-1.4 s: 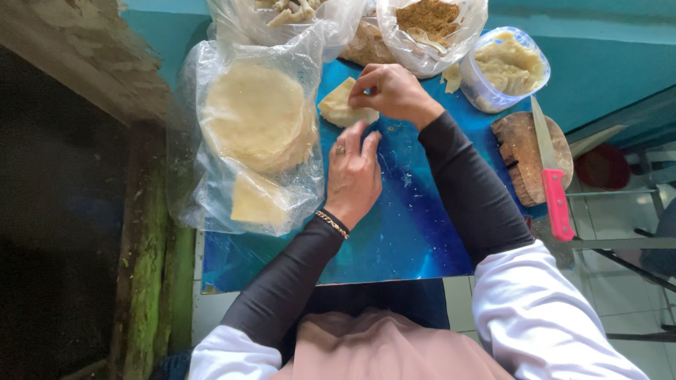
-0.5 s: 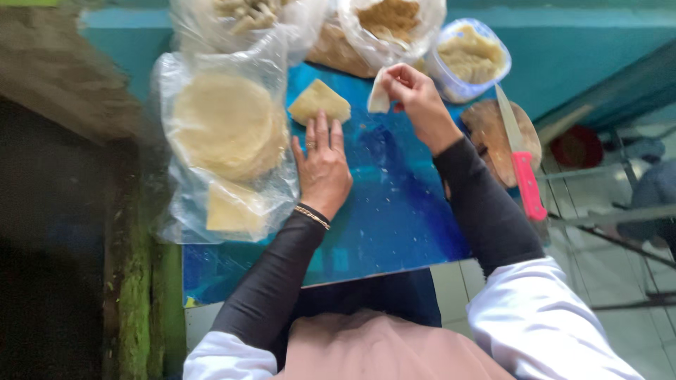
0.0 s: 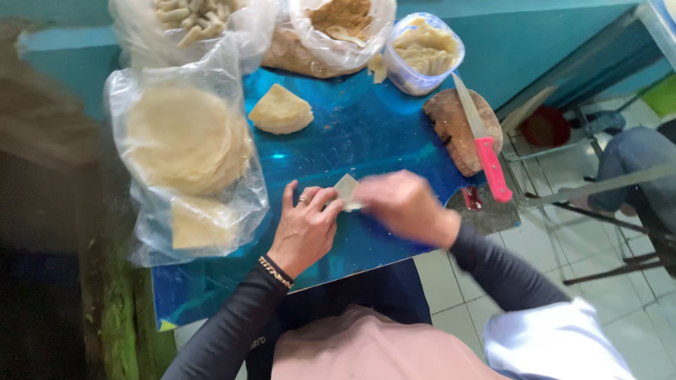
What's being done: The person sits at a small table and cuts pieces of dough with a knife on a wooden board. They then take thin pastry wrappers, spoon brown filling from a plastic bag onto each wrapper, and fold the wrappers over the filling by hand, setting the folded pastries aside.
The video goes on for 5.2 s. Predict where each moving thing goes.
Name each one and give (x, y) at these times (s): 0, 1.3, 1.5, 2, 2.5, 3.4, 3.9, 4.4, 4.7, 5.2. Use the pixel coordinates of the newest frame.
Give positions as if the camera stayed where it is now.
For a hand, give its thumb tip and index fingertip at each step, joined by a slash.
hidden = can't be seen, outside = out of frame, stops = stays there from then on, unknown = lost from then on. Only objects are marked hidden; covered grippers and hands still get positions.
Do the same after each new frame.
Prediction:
small plastic spoon: (343, 35) hidden hidden hidden (328, 15) (358, 192) (353, 190) (347, 66) (344, 9) (355, 169)
left hand: (332, 218)/(339, 205) (327, 219)/(332, 207) (326, 218)/(331, 208) (322, 216)/(324, 204) (321, 211)/(323, 202) (329, 206)/(333, 196) (326, 205)/(329, 195) (313, 199)/(315, 185) (317, 200)/(317, 189) (326, 201)/(333, 180)
right hand: (371, 197)/(363, 187) (370, 174)/(341, 171) (372, 156)/(348, 158) (341, 30)/(353, 21) (347, 9)/(345, 10) (384, 196)/(373, 182) (389, 194)/(368, 179) (336, 8)/(338, 7) (369, 4)/(367, 5) (374, 160)/(370, 160)

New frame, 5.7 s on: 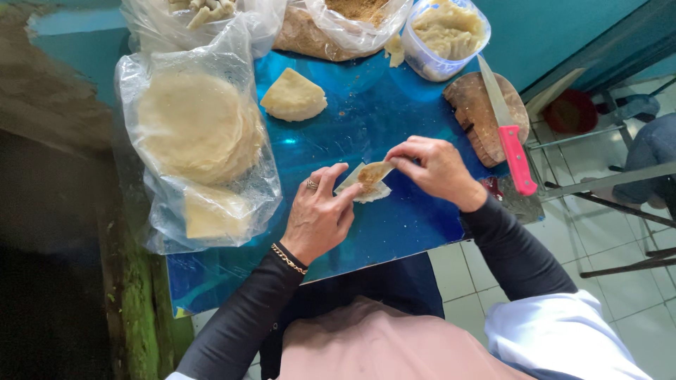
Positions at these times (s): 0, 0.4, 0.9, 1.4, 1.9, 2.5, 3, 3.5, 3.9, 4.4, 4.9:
triangular pastry wrapper: (365, 187) (359, 180) (359, 180) (365, 190) (364, 180) (362, 173) (362, 172) (360, 170) (360, 171) hidden hidden
small plastic spoon: (376, 171) (375, 6) hidden hidden hidden hidden hidden hidden hidden hidden hidden
left hand: (348, 207)/(357, 185) (336, 191)/(335, 177) (340, 188)/(331, 186) (358, 200)/(351, 190) (354, 195)/(357, 192) (357, 183)/(353, 180) (356, 174)/(347, 171) (354, 175)/(352, 178) (357, 174)/(353, 174) (348, 152)/(343, 156) (325, 155)/(326, 154)
right hand: (392, 160)/(389, 156) outside/(404, 4) (381, 163)/(386, 160) (380, 197)/(382, 192) (369, 198)/(368, 188) (364, 188)/(367, 184) (366, 184)/(369, 181) (362, 181)/(365, 175) (371, 183)/(363, 168) (353, 164)/(356, 148) (262, 30)/(268, 21)

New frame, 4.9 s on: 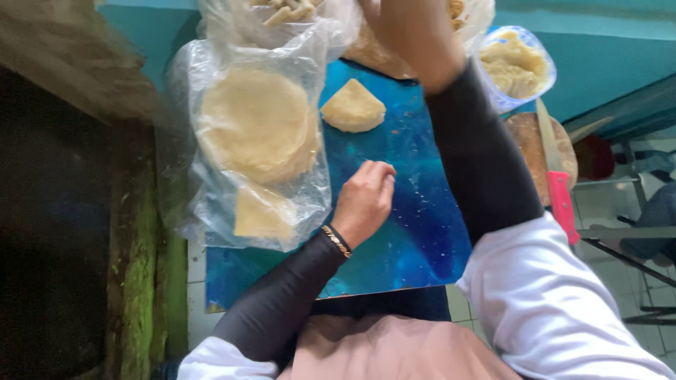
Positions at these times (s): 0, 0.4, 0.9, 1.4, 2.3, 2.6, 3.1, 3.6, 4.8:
triangular pastry wrapper: hidden hidden (341, 103) (442, 109) (413, 209) (415, 212) (414, 210) (411, 210) (413, 199)
small plastic spoon: hidden hidden (439, 40) (439, 40) (439, 40) (439, 40) (439, 40) (439, 40) (429, 18)
left hand: (392, 177)/(392, 176) (390, 176)/(391, 173) (383, 168)/(377, 130) (376, 162)/(376, 124) (395, 226)/(394, 222) (399, 230)/(397, 226) (397, 233)/(402, 224) (395, 234)/(396, 225) (397, 221)/(398, 209)
right hand: (353, 45)/(362, 38) (346, 119)/(352, 106) (361, 101)/(359, 95) (451, 129)/(450, 125) (498, 111)/(504, 98) (496, 116)/(503, 99) (443, 201)/(412, 193) (436, 191)/(409, 185) (451, 10)/(450, 12)

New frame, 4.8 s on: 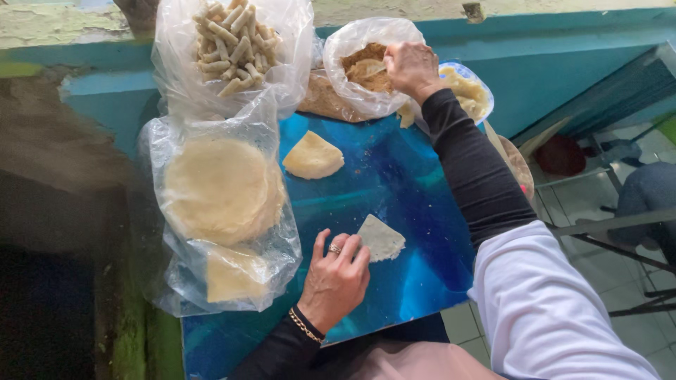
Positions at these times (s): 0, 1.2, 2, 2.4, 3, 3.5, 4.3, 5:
small plastic spoon: (371, 68) (403, 254) (394, 199) hidden hidden hidden (382, 100) (382, 100)
left hand: (364, 266)/(363, 255) (380, 275)/(391, 256) (356, 259)/(354, 247) (355, 254)/(349, 253) (379, 270)/(379, 254) (377, 269)/(381, 260) (382, 250)/(380, 249) (378, 238)/(375, 239)
right hand: (387, 60)/(387, 61) (435, 257)/(421, 245) (427, 195)/(422, 195) (391, 87)/(398, 93) (402, 255)/(408, 244) (394, 274)/(392, 254) (394, 259)/(393, 250) (389, 253)/(391, 247)

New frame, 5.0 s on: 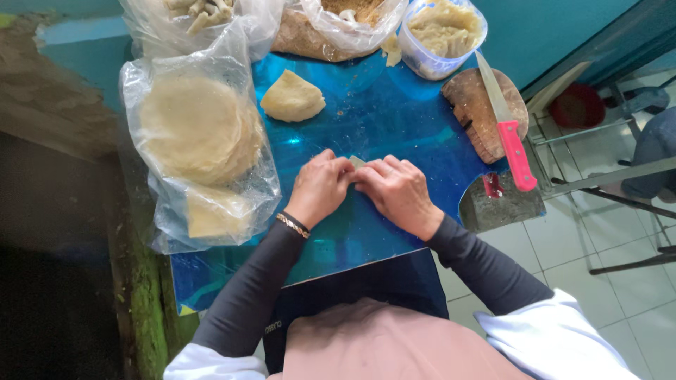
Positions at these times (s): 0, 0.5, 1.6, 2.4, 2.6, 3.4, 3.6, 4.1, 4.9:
plastic bag of rolled pastries: (203, 23) (203, 23) (203, 23) (203, 23) (177, 5) (154, 6) (187, 14) stops
left hand: (352, 172)/(349, 173) (345, 169)/(343, 165) (315, 166)/(316, 159) (320, 171)/(315, 168) (323, 169)/(320, 168) (330, 174)/(327, 171) (334, 175)/(332, 172) (338, 170)/(338, 166) (316, 137)/(299, 99)
right hand: (360, 183)/(361, 177) (356, 172)/(360, 168) outside outside outside outside (277, 118)/(274, 102) (280, 92)/(284, 89) (288, 80)/(287, 78)

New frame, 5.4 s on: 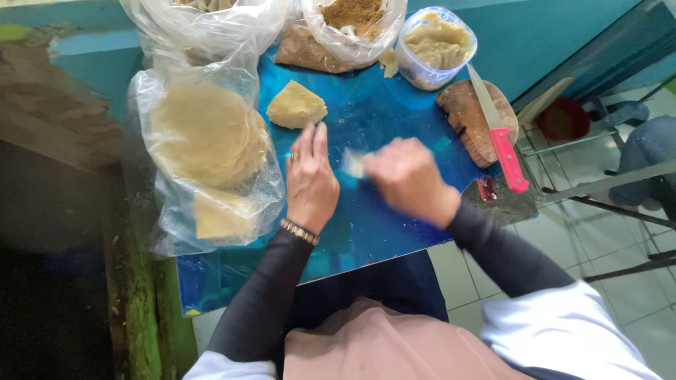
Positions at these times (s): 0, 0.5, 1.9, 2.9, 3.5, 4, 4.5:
triangular pastry wrapper: (355, 164) (363, 177) (361, 181) (359, 182) (359, 181) (358, 180) (350, 171)
left hand: (322, 165)/(323, 130) (344, 207)/(349, 195) (344, 206)/(345, 198) (342, 207)/(343, 199) (342, 206)/(343, 199) (340, 210)/(341, 201) (335, 204)/(335, 193)
right hand: (378, 173)/(375, 170) (421, 83)/(423, 55) (431, 99)/(423, 85) (398, 130)/(386, 120) (388, 154)/(357, 149) (414, 47)/(408, 26) (341, 22)/(344, 12)

